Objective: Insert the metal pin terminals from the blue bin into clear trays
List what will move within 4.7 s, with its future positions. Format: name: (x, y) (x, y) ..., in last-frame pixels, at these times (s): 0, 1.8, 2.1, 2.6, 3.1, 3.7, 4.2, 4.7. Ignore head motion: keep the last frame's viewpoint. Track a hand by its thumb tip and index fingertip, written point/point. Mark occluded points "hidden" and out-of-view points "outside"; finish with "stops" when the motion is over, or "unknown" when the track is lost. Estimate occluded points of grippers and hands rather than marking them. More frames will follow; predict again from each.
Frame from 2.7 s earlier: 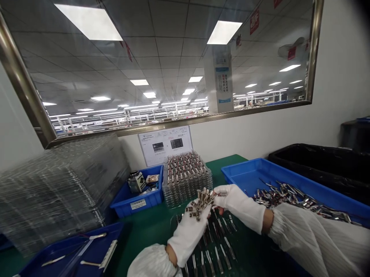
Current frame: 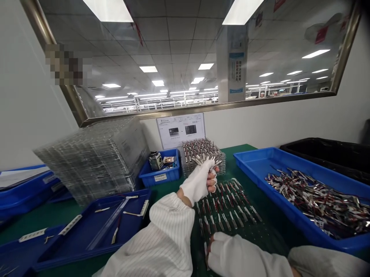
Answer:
bundle of wired metal pin terminals: (207, 162) (222, 172) (218, 165) (222, 169) (243, 193) (242, 192) (222, 173) (229, 175)
left hand: (216, 163)/(219, 169) (232, 176)/(232, 181) (228, 169)/(229, 178) (235, 172)/(234, 181) (257, 206)/(250, 214) (256, 202)/(247, 206) (230, 173)/(229, 181) (239, 176)/(235, 187)
right hand: (213, 259)/(209, 267) (271, 179)/(269, 176) (237, 239)/(228, 240) (249, 213)/(240, 195) (253, 203)/(246, 184) (264, 194)/(260, 192) (267, 228)/(254, 227) (273, 223)/(261, 210)

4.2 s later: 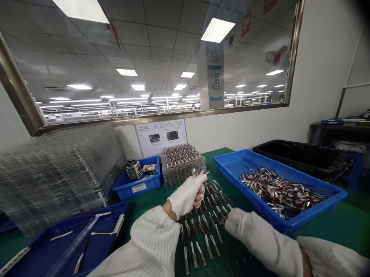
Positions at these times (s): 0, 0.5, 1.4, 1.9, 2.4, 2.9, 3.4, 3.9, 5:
bundle of wired metal pin terminals: (199, 177) (206, 178) (205, 176) (205, 174) (212, 181) (220, 205) (224, 200) (215, 190) (226, 211)
left hand: (206, 176)/(207, 184) (214, 178)/(211, 189) (211, 179)/(210, 185) (211, 178)/(212, 185) (219, 183)/(222, 189) (223, 213)/(230, 207) (221, 207)/(236, 202) (222, 191)/(221, 202) unknown
right hand: (238, 222)/(228, 223) (242, 216)/(233, 207) (246, 208)/(251, 218) (247, 226)/(237, 221) (228, 208)/(222, 182) (216, 218)/(208, 202) (219, 213)/(216, 201) (237, 179)/(233, 180) (214, 224)/(212, 215)

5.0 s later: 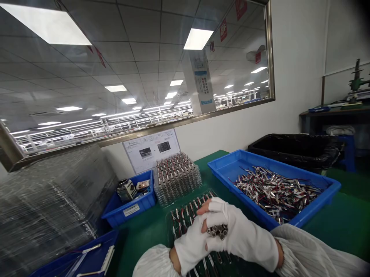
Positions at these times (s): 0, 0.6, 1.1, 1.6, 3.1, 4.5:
bundle of wired metal pin terminals: (217, 230) (217, 230) (215, 225) (206, 200) (187, 189) (207, 211)
right hand: (205, 248)/(203, 237) (204, 249)/(202, 235) (208, 238)/(207, 226) (214, 203)/(210, 194) outside (220, 204)/(218, 205)

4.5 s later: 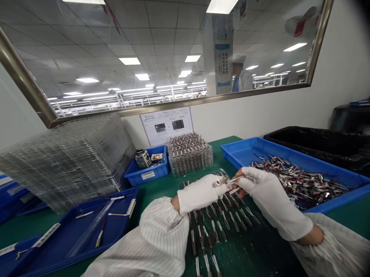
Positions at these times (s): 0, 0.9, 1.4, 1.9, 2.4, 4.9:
bundle of wired metal pin terminals: (224, 183) (224, 185) (222, 186) (206, 167) (218, 180) hidden
left hand: (233, 188)/(226, 196) (224, 185)/(227, 190) (218, 190)/(222, 194) (213, 171)/(214, 177) (224, 183)/(223, 192) (248, 217)/(259, 198)
right hand: (238, 179)/(235, 179) (239, 186)/(235, 185) (246, 180)/(242, 181) (231, 263)/(225, 260) (245, 232)/(239, 216) unknown

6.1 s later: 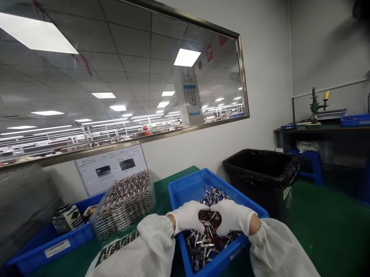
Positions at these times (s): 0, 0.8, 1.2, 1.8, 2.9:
handful of red-wired metal pin terminals: (210, 218) (209, 213) (209, 206) (207, 216) (197, 207)
right hand: (220, 234)/(211, 215) (224, 232)/(215, 193) (215, 212)/(210, 207) (213, 235)/(205, 199) (201, 219)/(195, 217)

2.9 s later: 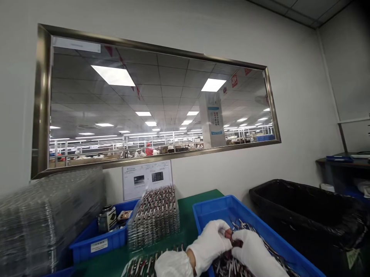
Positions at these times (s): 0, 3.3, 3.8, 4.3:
handful of red-wired metal pin terminals: (232, 237) (235, 211) stops
left hand: (233, 244)/(231, 234) (245, 212)/(222, 192) (232, 210)/(226, 195) (234, 200)/(238, 201)

